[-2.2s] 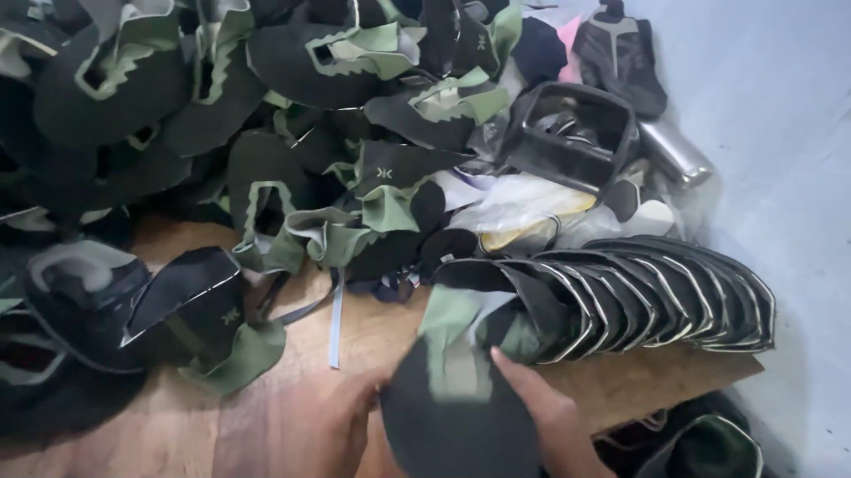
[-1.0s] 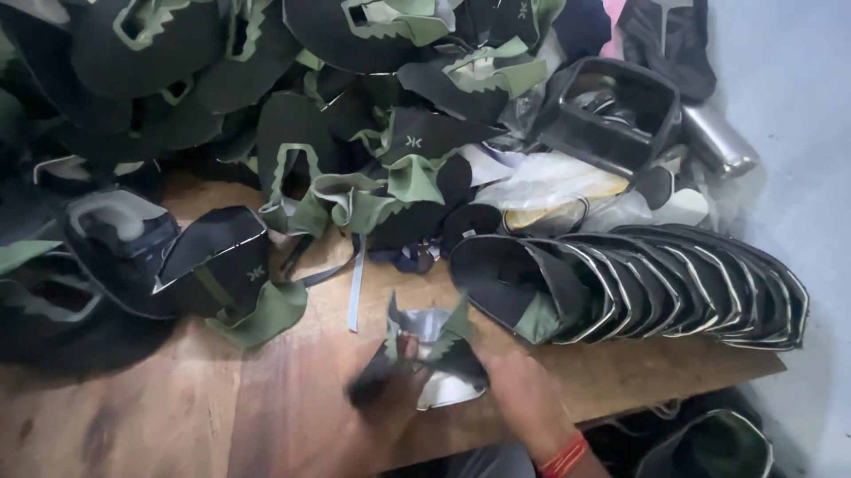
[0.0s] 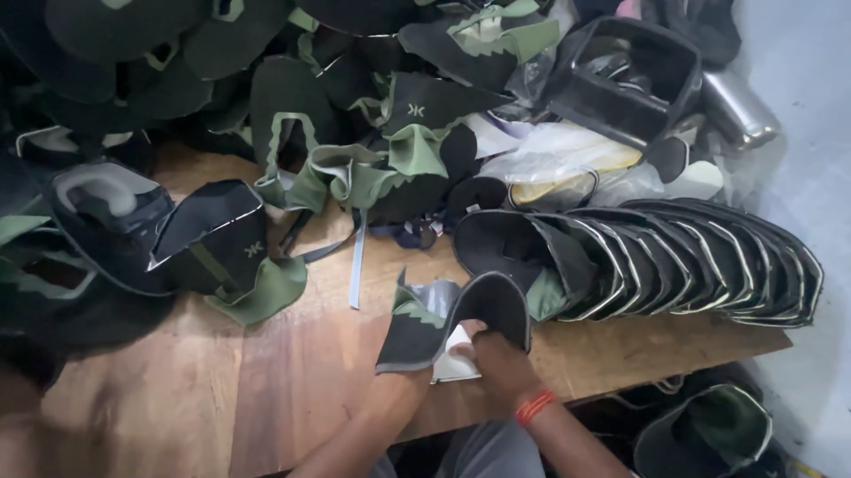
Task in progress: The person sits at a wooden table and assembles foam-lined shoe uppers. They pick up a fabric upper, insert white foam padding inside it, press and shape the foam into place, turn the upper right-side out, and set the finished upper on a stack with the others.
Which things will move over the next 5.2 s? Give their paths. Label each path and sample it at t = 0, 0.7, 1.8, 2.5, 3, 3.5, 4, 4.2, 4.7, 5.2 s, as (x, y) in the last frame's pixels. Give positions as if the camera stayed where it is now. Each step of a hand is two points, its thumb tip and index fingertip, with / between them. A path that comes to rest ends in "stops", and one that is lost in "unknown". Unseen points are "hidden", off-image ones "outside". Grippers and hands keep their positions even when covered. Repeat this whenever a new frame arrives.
black and green shoe upper: (449, 323) (447, 293) (447, 320) (453, 325) (431, 303) (428, 326) (431, 314) (424, 350) (419, 342) (442, 316)
left hand: (419, 391)/(418, 380) (454, 374)/(447, 344) (463, 412)/(456, 384) (444, 364)/(446, 352) (413, 330)/(424, 319) (423, 372)/(421, 339) (421, 344)/(427, 333) (415, 362)/(419, 360) (406, 372)/(416, 344) (434, 328)/(433, 328)
right hand: (456, 353)/(460, 336) (439, 314)/(438, 313) (452, 329)/(438, 338) (455, 364)/(442, 343) (460, 383)/(446, 362) (455, 379)/(452, 361) (453, 364)/(444, 338) (449, 363)/(443, 342) (453, 383)/(434, 346) (461, 369)/(455, 325)

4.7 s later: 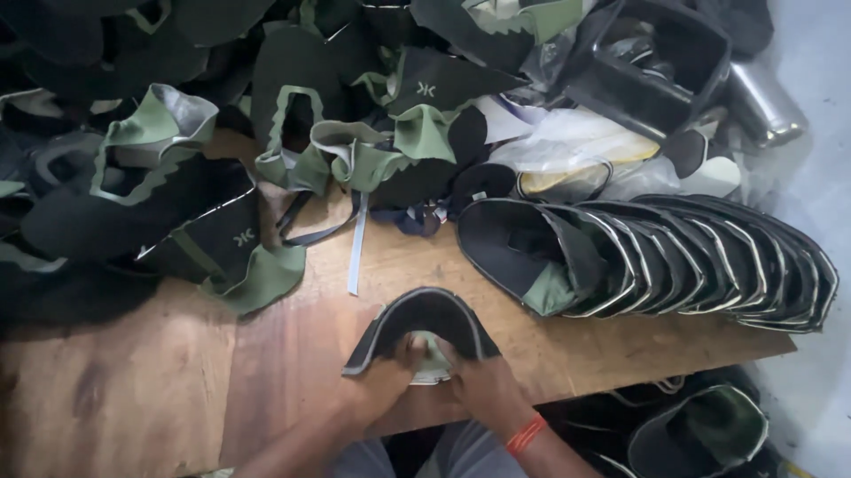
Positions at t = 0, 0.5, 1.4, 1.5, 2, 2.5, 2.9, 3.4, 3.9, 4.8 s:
black and green shoe upper: (422, 329) (448, 304) (445, 337) (447, 339) (453, 324) (478, 319) (444, 302) (408, 322) (421, 330) (423, 330)
left hand: (408, 359)/(419, 332) (439, 317)/(437, 316) (415, 376)/(425, 356) (418, 380)/(427, 361) (414, 393)/(424, 367) (424, 374)/(435, 354) (439, 323)/(450, 298) (420, 328)/(420, 322) (453, 339)/(460, 330) (450, 334)/(451, 320)
right hand: (456, 373)/(438, 335) (465, 359)/(461, 314) (449, 385)/(452, 344) (456, 379)/(454, 342) (454, 358)/(438, 328) (479, 357)/(474, 321) (445, 364)/(452, 334) (454, 347)/(454, 318) (461, 319)/(458, 305) (466, 349)/(470, 346)

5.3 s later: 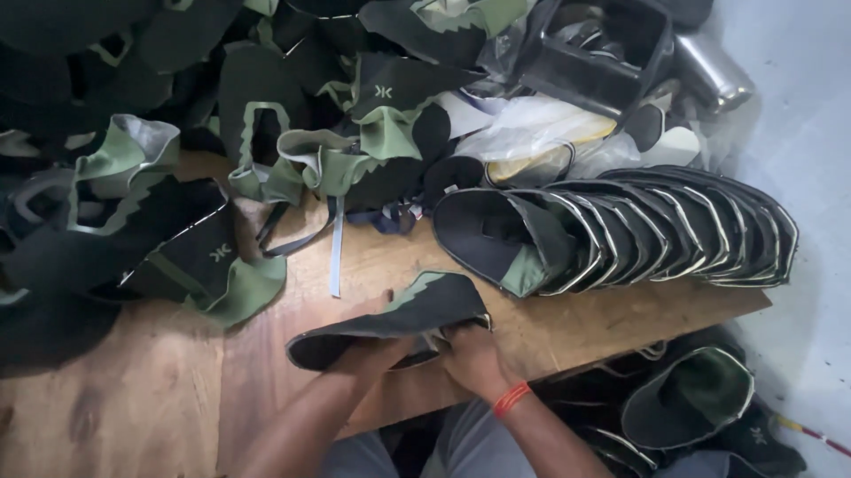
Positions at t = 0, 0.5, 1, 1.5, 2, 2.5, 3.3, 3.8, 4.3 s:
black and green shoe upper: (399, 319) (394, 311) (401, 323) (397, 326) (394, 342) (399, 331) (378, 338) (446, 306) (463, 317)
left hand: (418, 323)/(408, 309) (418, 303)/(420, 277) (415, 298)/(420, 278) (400, 325)/(405, 303) (401, 346)/(408, 319) (403, 375)/(408, 350) (437, 394)/(440, 356) (436, 343)/(425, 302) (417, 323)/(416, 307)
right hand: (438, 341)/(441, 332) (443, 329)/(442, 319) (442, 351)/(447, 341) (429, 383)/(431, 333) (436, 366)/(439, 354) (423, 340)/(419, 318) (442, 330)/(434, 295) (430, 398)/(430, 397) (440, 328)/(437, 307)

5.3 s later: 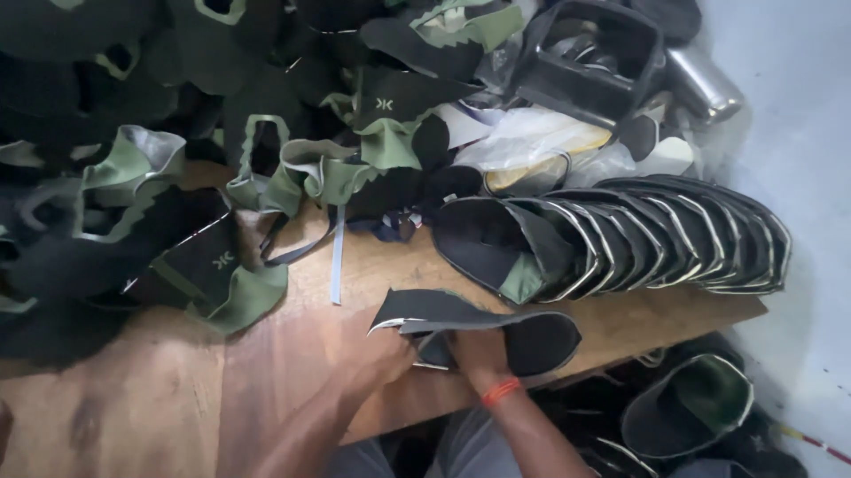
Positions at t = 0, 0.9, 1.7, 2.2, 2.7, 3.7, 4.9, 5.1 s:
black and green shoe upper: (468, 329) (471, 327) (473, 324) (466, 335) (479, 331) (610, 423) (676, 413) (676, 413)
left hand: (422, 336)/(422, 331) (415, 369)/(417, 359) (439, 387)/(434, 332) (470, 400)/(446, 342) (448, 415)/(447, 387) (450, 414)/(449, 368) (497, 353)/(499, 316) (530, 312)/(519, 272)
right hand: (448, 328)/(452, 312) (472, 332)/(463, 314) (473, 352)/(459, 329) (476, 383)/(456, 370) (435, 360)/(423, 340) (672, 445)/(681, 434) (742, 355)/(778, 348) (735, 318)/(771, 311)

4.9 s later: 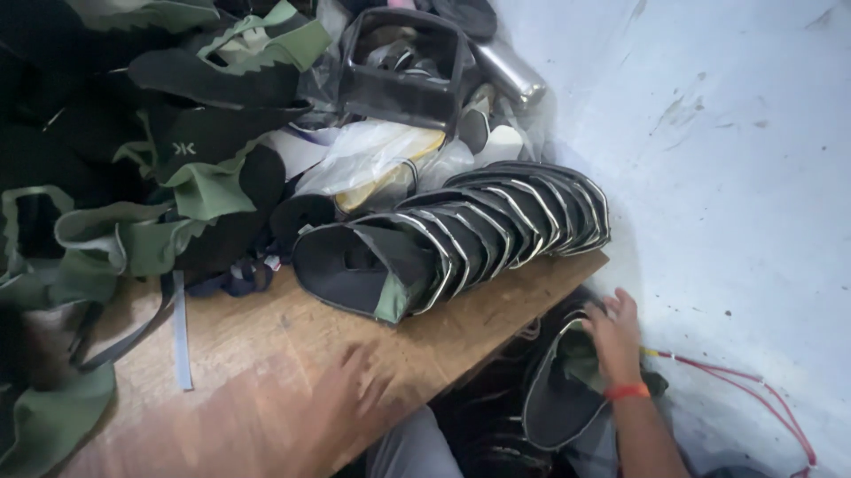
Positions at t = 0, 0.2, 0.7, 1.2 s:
stack of nested shoe uppers: (459, 239) (459, 239) (455, 227) (455, 217)
left hand: (385, 384)/(378, 345) (406, 332)/(386, 294) (456, 284)/(433, 246) (470, 274)/(464, 251)
right hand: (593, 306)/(616, 291) (580, 276)/(604, 261) (571, 245)/(608, 231) (578, 218)/(602, 212)

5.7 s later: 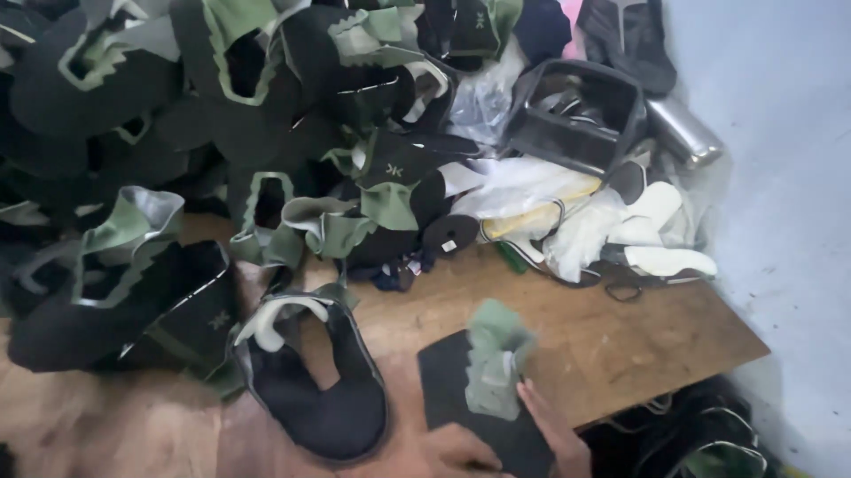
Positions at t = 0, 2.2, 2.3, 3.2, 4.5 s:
black and green shoe upper: (485, 392) hidden (422, 369) (459, 352) (469, 327)

